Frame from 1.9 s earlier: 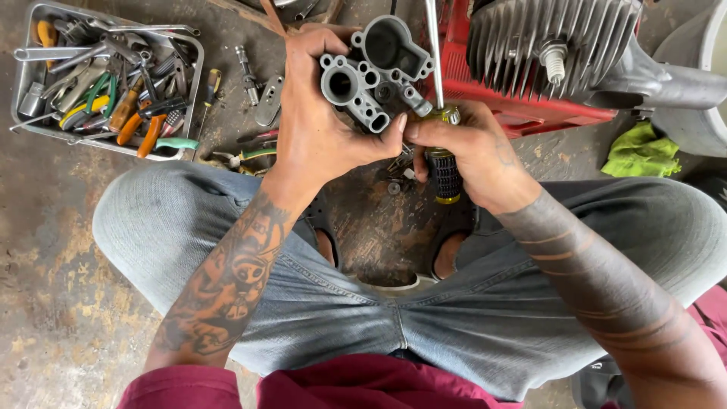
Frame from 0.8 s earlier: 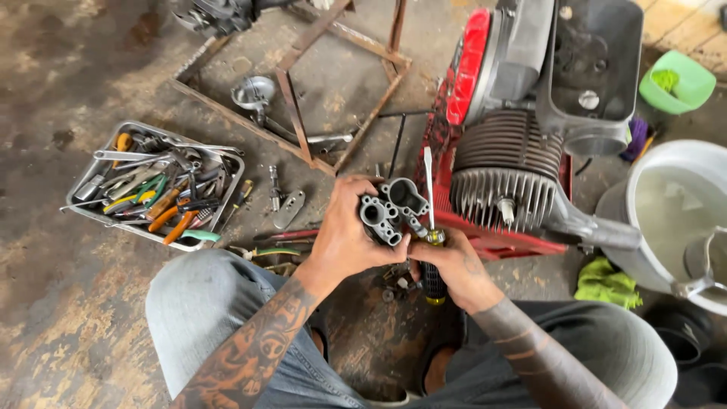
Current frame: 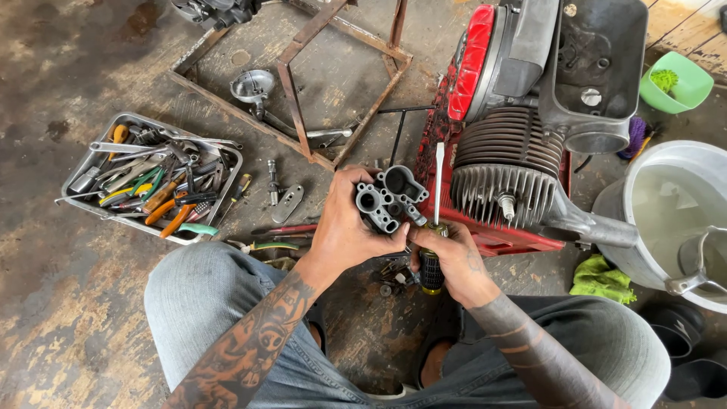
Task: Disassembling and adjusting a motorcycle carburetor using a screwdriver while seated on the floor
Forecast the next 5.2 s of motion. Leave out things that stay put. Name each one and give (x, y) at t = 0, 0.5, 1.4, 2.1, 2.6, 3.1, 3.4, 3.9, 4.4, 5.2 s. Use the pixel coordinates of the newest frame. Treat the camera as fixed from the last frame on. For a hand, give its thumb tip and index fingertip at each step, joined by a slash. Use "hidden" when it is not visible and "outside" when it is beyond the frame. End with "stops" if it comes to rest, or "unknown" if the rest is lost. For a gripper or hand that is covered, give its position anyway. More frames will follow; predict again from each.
grey metal carburetor body: (390, 199) (391, 202) (391, 203) (391, 202) (388, 200) (327, 160) (304, 148) (319, 149) (322, 155) (325, 151)
flathead screwdriver with yellow and black handle: (436, 222) (434, 222) (432, 226) (435, 226) (433, 226) (429, 230) (409, 246) (434, 274) (430, 269) (407, 252)
left hand: (404, 226)/(368, 184) (403, 227)/(369, 186) (405, 226)/(369, 186) (405, 229)/(370, 187) (402, 226)/(366, 185) (349, 160)/(313, 153) (294, 134)/(311, 148) (300, 141)/(333, 135) (305, 150)/(331, 141) (316, 161)/(334, 142)
right hand: (409, 232)/(411, 241) (404, 238)/(408, 239) (407, 240)/(408, 241) (404, 240)/(407, 242) (407, 242)/(410, 244) (403, 249)/(401, 249) (389, 271)/(396, 260) (434, 287)/(443, 277) (430, 278)/(438, 270) (392, 267)/(404, 267)

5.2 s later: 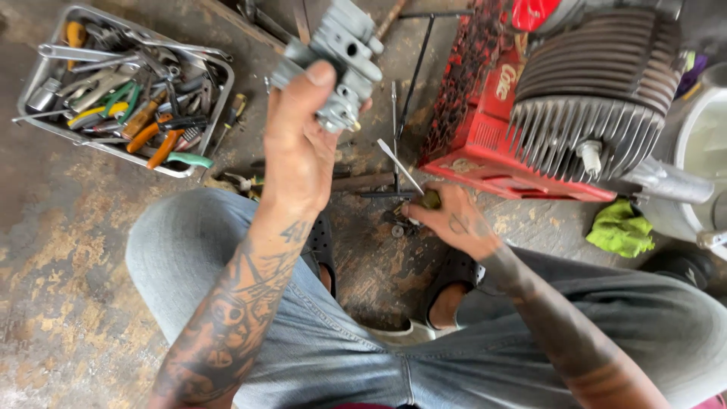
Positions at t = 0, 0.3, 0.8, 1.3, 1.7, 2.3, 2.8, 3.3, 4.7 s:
grey metal carburetor body: (335, 66) (333, 60) (341, 80) (345, 81) (352, 85) (356, 84) (361, 89) (374, 97) (387, 130)
flathead screwdriver with yellow and black handle: (424, 194) (457, 222) (456, 269) (463, 271) (468, 266) (473, 265) (475, 264) (477, 262) (472, 253)
left hand: (323, 82)/(347, 50) (364, 92)/(311, 32) (370, 128)/(308, 47) (377, 129)/(313, 56) (386, 131)/(318, 61) (387, 132)/(318, 62) (392, 138)/(323, 65) (395, 145)/(336, 72) (403, 149)/(390, 122)
right hand: (407, 212)/(419, 211) (442, 256)/(434, 234) (467, 309)/(436, 253) (471, 305)/(427, 220) (474, 295)/(432, 219) (479, 292)/(433, 217) (481, 292)/(430, 219) (475, 281)/(433, 220) (474, 282)/(460, 231)

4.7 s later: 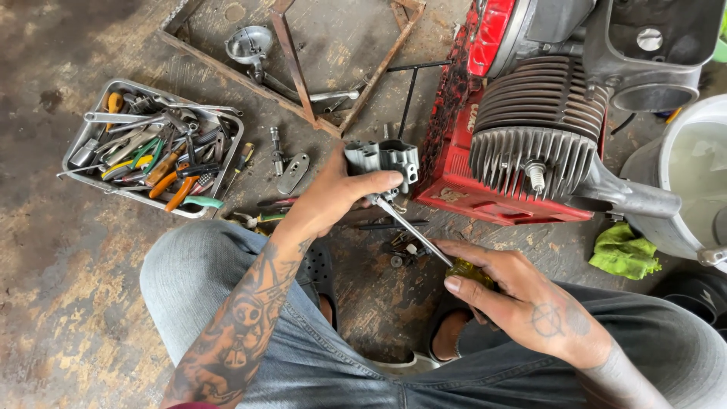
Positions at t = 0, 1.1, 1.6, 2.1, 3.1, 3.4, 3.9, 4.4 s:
grey metal carburetor body: (381, 166) (386, 159) (382, 155) (381, 156) (377, 154) stops
flathead screwdriver with yellow and black handle: (454, 268) (471, 268) (461, 258) (458, 265) (461, 256) (459, 257) (457, 255) (464, 256)
left hand: (392, 180)/(384, 160) (396, 193)/(368, 146) (393, 186)/(362, 141) (396, 190)/(360, 143) (390, 187)/(355, 139) stops
right hand: (456, 294)/(444, 249) (474, 288)/(441, 246) (467, 280)/(443, 232) (459, 274)/(453, 291) (488, 278)/(467, 261) (473, 259)/(460, 293) (452, 278)/(478, 255) (469, 275)/(490, 244)

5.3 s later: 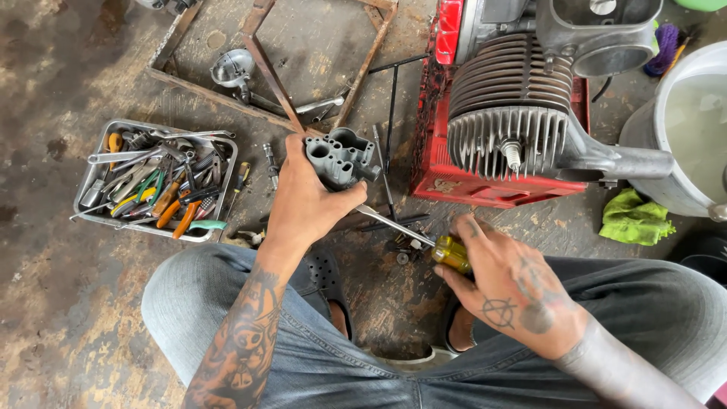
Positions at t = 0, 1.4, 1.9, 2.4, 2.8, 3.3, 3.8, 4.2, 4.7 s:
right hand: (447, 269)/(462, 233) (436, 271)/(445, 227) (465, 285)/(443, 255) (465, 268)/(436, 245) (472, 269)/(443, 245) (454, 266)/(457, 233) (455, 267)/(458, 234) (449, 258)/(471, 222) (437, 265)/(468, 236)

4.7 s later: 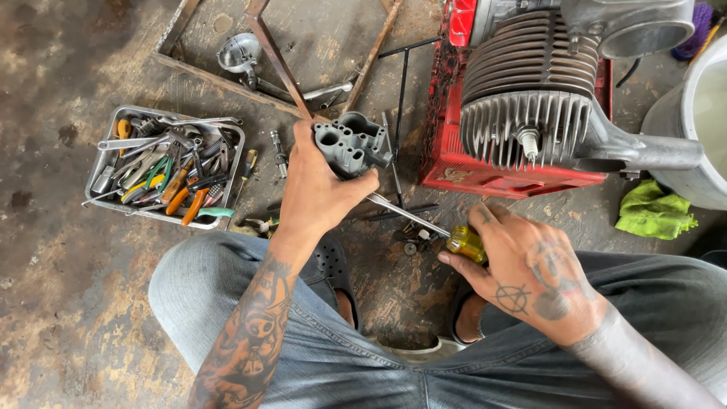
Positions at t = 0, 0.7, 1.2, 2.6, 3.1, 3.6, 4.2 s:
left hand: (369, 172)/(329, 134) (360, 163)/(319, 130) (364, 168)/(319, 129) (368, 170)/(324, 127) (370, 169)/(327, 128) (365, 164)/(319, 121) (367, 165)/(322, 128)
right hand: (448, 256)/(481, 225) (488, 275)/(458, 242) (474, 250)/(464, 245) (488, 264)/(460, 233) (459, 261)/(474, 212) (465, 254)/(484, 224) (460, 258)/(477, 223)

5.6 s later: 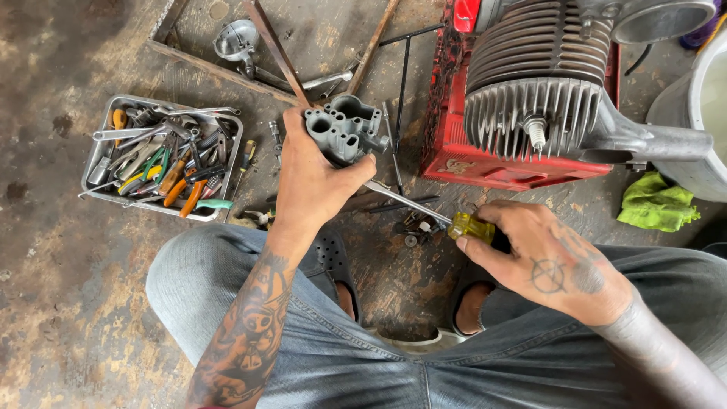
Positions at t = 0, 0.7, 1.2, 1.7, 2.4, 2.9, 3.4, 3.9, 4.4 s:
right hand: (488, 256)/(467, 233) (473, 250)/(479, 211) (473, 266)/(463, 238) (490, 269)/(453, 248) (485, 255)/(458, 232) (491, 266)/(456, 239) (484, 254)/(461, 234) (470, 259)/(473, 213) (467, 248)/(476, 209)

